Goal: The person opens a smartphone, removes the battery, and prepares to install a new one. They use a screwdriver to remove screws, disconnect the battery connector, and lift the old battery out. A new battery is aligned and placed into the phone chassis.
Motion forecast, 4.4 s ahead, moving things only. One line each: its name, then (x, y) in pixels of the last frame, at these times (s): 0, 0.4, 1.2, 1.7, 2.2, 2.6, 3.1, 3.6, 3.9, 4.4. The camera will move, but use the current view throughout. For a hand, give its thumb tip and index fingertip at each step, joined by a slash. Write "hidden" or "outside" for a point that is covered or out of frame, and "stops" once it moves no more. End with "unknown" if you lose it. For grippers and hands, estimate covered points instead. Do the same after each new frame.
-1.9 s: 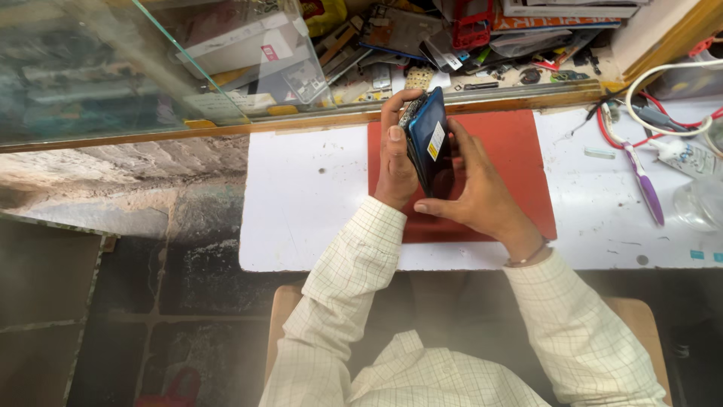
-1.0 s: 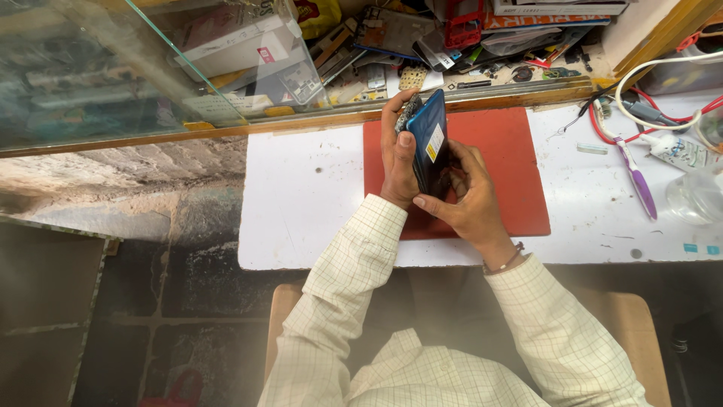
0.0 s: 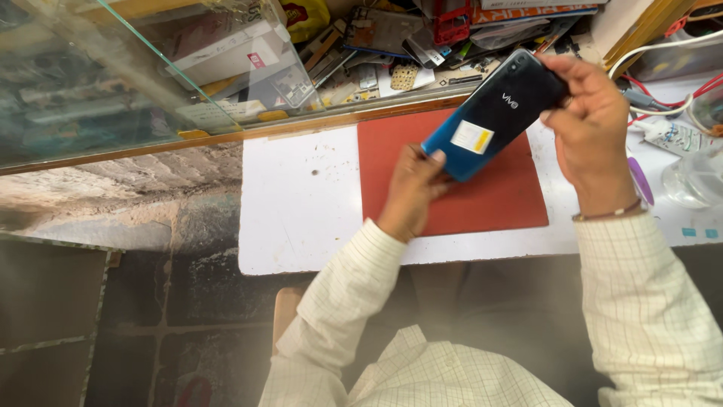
smartphone body with battery: (495, 118) (484, 146) (479, 145) (490, 142) (491, 139) (503, 135) (457, 156) (448, 150) (451, 161) (450, 167)
blue-black phone back cover: (494, 115) (471, 152) (464, 151) (470, 148) (468, 145) (473, 136) (444, 149) (431, 149) (419, 142) (413, 149)
left hand: (439, 154)/(435, 152) (487, 181)/(511, 186) (480, 178)/(504, 180) (471, 169)/(504, 178) (465, 165)/(495, 174) (461, 161)/(494, 175) (423, 141)/(418, 109) (428, 150)/(426, 110) (407, 141)/(407, 104) (394, 135)/(402, 106)
right hand: (543, 113)/(550, 66) (453, 114)/(433, 91) (445, 105)/(425, 99) (456, 104)/(435, 88) (457, 105)/(434, 94) (486, 118)/(460, 82) (436, 162)/(456, 104) (426, 159)/(453, 103) (424, 181)/(454, 113) (446, 159)/(450, 111)

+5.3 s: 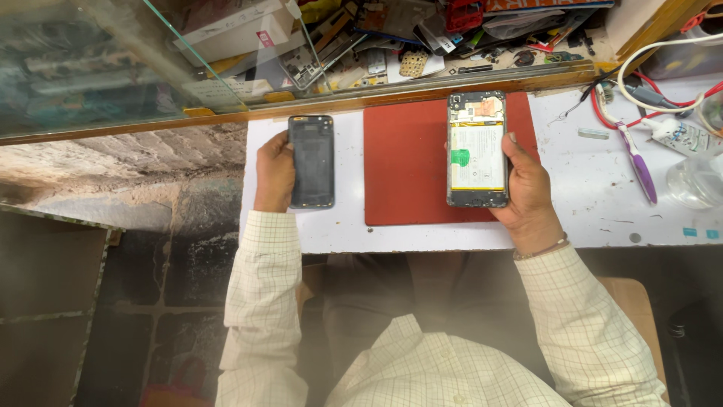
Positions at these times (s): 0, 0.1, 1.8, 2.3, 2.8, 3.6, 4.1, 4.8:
smartphone body with battery: (477, 149) (475, 148) (452, 178) stops
grey precision screwdriver: (648, 96) (648, 96) hidden hidden (598, 161) (566, 191) (579, 189) (550, 191)
left hand: (291, 143)/(300, 131) (289, 144)/(283, 130) (335, 401)/(264, 366) unknown
right hand: (510, 134)/(477, 122) (507, 133)/(484, 126) (632, 102)/(633, 85) (625, 94)/(634, 88) (598, 159)/(596, 143) (567, 192)/(584, 181) (574, 199)/(597, 176) (539, 203)/(542, 175)

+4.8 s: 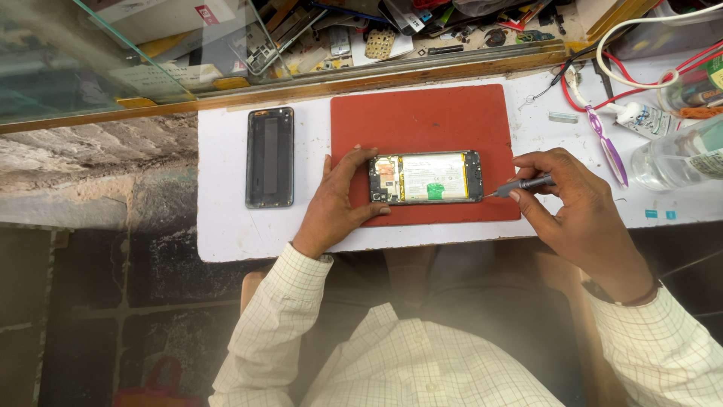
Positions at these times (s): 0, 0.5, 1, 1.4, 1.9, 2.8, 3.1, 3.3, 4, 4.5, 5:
grey precision screwdriver: (526, 184) (512, 182) (513, 184) (505, 181) (503, 181) (501, 180) (501, 180) (504, 180) (444, 186) (432, 188) (407, 190)
right hand: (514, 192)/(516, 164) (502, 189)/(504, 160) (506, 190)/(510, 162) (492, 191)/(501, 167) (491, 178)/(497, 168) (486, 180)/(502, 175) (484, 180)/(503, 177) (487, 177)/(504, 172) (435, 195)/(440, 173) (423, 197)/(426, 176) (410, 195)/(405, 188)

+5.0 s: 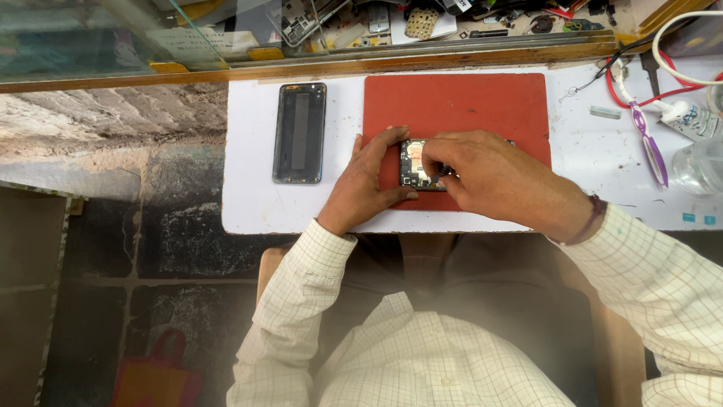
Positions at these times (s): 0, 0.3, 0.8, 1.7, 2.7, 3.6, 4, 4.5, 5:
grey precision screwdriver: (441, 174) (439, 173) (438, 171) (451, 177) (558, 155) (483, 167) (470, 161) (465, 158) (442, 147)
left hand: (417, 198)/(403, 132) (418, 197)/(404, 133) (417, 195)/(405, 131) (419, 200)/(413, 148) (386, 112)/(381, 98) (422, 211)/(403, 134) (417, 227)/(404, 137) (410, 230)/(406, 136) (409, 229)/(402, 137)
right hand: (443, 180)/(438, 172) (420, 168)/(427, 158) (427, 173)/(428, 158) (452, 188)/(444, 168) (546, 157)/(569, 149) (481, 177)/(493, 146) (465, 170)/(470, 142) (459, 162)/(466, 141) (425, 155)/(422, 140)

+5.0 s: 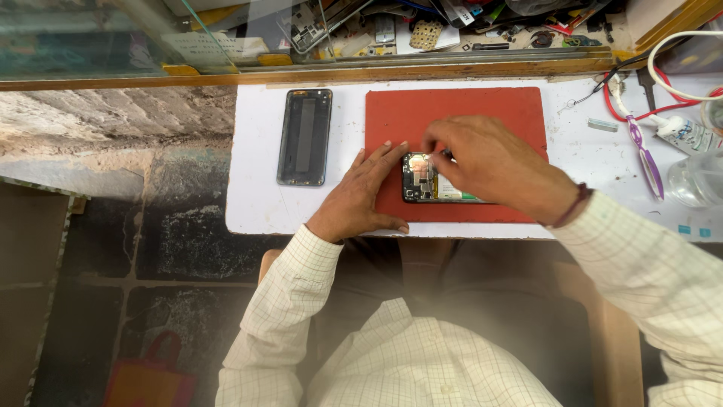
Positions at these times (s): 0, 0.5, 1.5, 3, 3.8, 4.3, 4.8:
grey precision screwdriver: (443, 155) (449, 157) (462, 163) (464, 142) (439, 138) (442, 134) (447, 131)
left hand: (409, 235)/(404, 145) (409, 234)/(404, 144) (420, 182)/(418, 160) (391, 128)/(391, 121) (416, 209)/(388, 138) (414, 208)/(389, 136) (401, 179)/(391, 139)
right hand: (426, 162)/(424, 148) (433, 169)/(427, 149) (465, 173)/(459, 157) (462, 148)/(465, 132) (431, 137)/(425, 123) (432, 142)/(436, 112) (432, 140)/(440, 115)

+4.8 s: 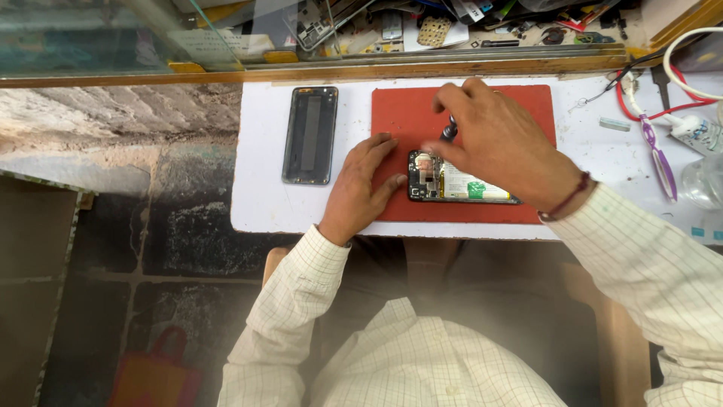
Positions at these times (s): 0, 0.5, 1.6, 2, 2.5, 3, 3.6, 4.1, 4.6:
grey precision screwdriver: (448, 132) (473, 140) (466, 178) (459, 181) (427, 178) (522, 145) (489, 174) stops
left hand: (403, 180)/(393, 140) (419, 162)/(420, 146) (396, 138)/(395, 122) (401, 195)/(400, 173) (405, 206)/(405, 176) (411, 198)/(408, 173) (435, 203)/(429, 166) (435, 202)/(430, 167) (436, 203)/(428, 152)
right hand: (433, 141)/(442, 116) (472, 151)/(466, 134) (460, 190)/(465, 170) (452, 193)/(456, 172) (422, 186)/(413, 170) (515, 152)/(526, 140) (486, 177)/(492, 166) stops

